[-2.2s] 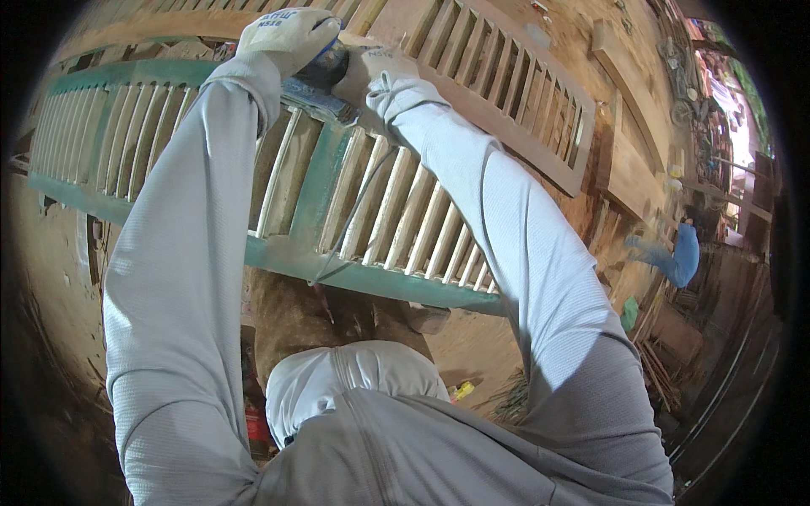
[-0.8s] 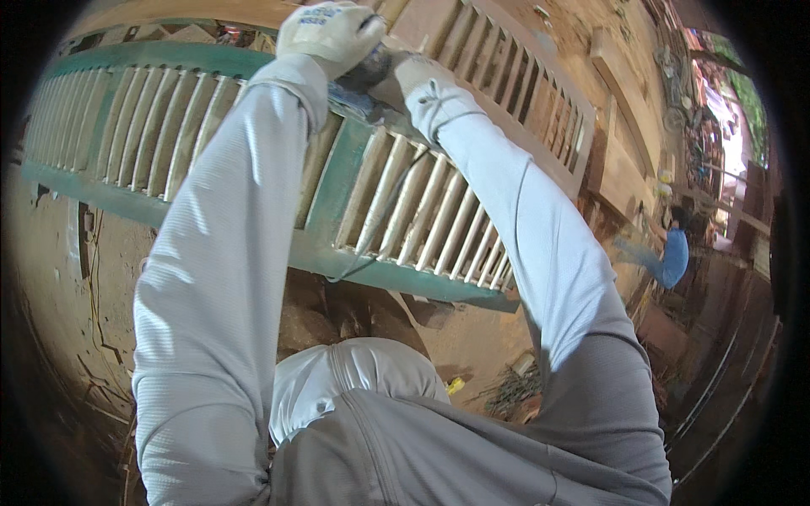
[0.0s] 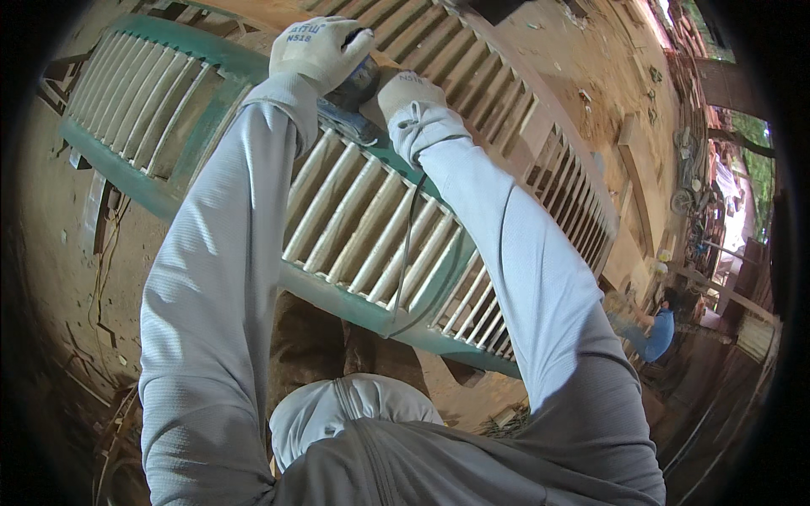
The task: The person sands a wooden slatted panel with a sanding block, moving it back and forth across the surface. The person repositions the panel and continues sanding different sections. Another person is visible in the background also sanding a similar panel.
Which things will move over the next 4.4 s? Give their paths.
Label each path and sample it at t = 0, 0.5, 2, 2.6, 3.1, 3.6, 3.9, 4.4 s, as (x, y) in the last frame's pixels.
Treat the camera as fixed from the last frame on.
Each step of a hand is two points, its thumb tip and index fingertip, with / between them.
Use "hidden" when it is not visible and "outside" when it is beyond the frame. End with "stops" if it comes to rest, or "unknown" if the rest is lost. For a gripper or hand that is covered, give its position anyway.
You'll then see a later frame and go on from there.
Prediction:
blue electric sander: (351, 96) (275, 53) (270, 53) (313, 67) (436, 147) (463, 175) (378, 113) (292, 63)
left hand: (370, 35)/(354, 26) outside outside/(281, 1) (316, 6)/(309, 11) (462, 96)/(444, 90) (499, 134)/(479, 127) (388, 48)/(376, 43) (299, 0)/(291, 4)
right hand: (381, 93)/(381, 92) (302, 48)/(313, 41) (313, 46)/(323, 45) (343, 59)/(350, 59) (463, 148)/(466, 150) (492, 179)/(492, 177) (409, 106)/(410, 105) (322, 50)/(329, 42)

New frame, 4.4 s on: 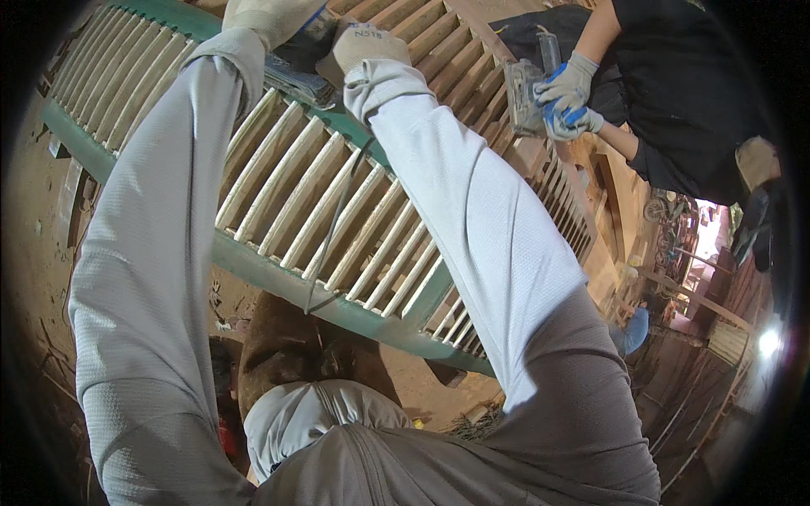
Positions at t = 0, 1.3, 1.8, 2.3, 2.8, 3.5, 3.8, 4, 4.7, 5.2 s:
blue electric sander: (304, 57) (498, 222) (523, 259) (544, 292) (537, 285) (517, 249) (539, 274) (551, 289) (555, 297) (516, 248)
left hand: outside (532, 196)/(518, 179) (558, 244)/(545, 228) (576, 280)/(566, 267) (569, 277)/(562, 261) (514, 261)/(537, 230) (537, 285)/(557, 255) (551, 299)/(564, 275) (556, 306)/(569, 284) (513, 254)/(534, 224)
right hand: (336, 46)/(343, 38) (507, 219)/(511, 214) (524, 261)/(533, 246) (542, 286)/(552, 270) (537, 274)/(541, 263) (526, 249)/(529, 238) (545, 274)/(551, 262) (552, 289)/(560, 276) (557, 294)/(565, 284) (533, 247)/(532, 237)

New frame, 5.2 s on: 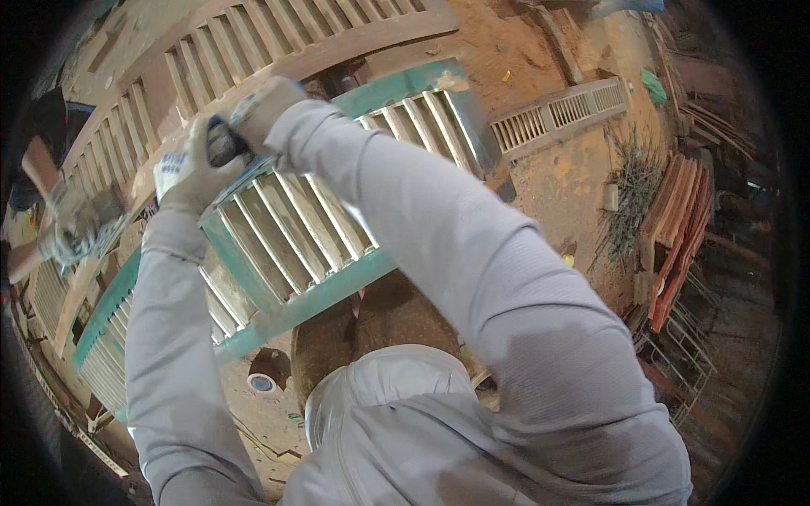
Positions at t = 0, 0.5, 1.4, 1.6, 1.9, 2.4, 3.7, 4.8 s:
blue electric sander: (232, 154) (271, 120) (368, 71) (303, 95) (223, 148) (213, 161) (334, 96) (423, 59)
left hand: (238, 160)/(213, 119) (280, 121)/(259, 83) (384, 70)/(366, 36) (321, 95)/(302, 60) (231, 150)/(209, 115) (219, 159)/(197, 125) (347, 97)/(325, 58) (436, 59)/(422, 26)
right hand: (240, 125)/(235, 119) (289, 96)/(282, 88) (381, 51)/(374, 43) (320, 80)/(317, 67) (238, 127)/(232, 116) (220, 133)/(216, 125) (336, 72)/(325, 61) (434, 44)/(422, 35)

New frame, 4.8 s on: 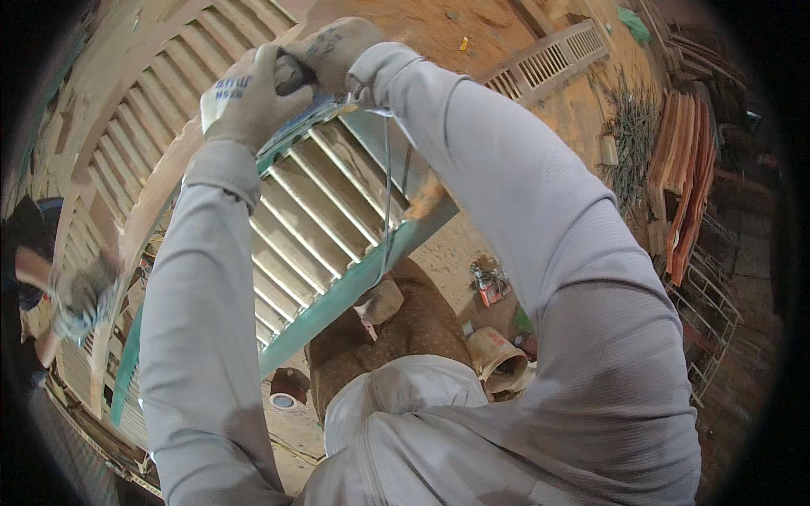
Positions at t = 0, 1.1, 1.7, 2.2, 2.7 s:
blue electric sander: (297, 89) (411, 158) (375, 129) (424, 182) (361, 87)
left hand: (306, 86)/(281, 52) (433, 114)/(422, 107) (398, 72)/(386, 68) (484, 172)/(468, 167) (376, 30)/(360, 32)
right hand: (307, 64)/(292, 58) (417, 170)/(428, 128) (382, 137)/(389, 109) (442, 226)/(453, 198) (365, 108)/(370, 81)

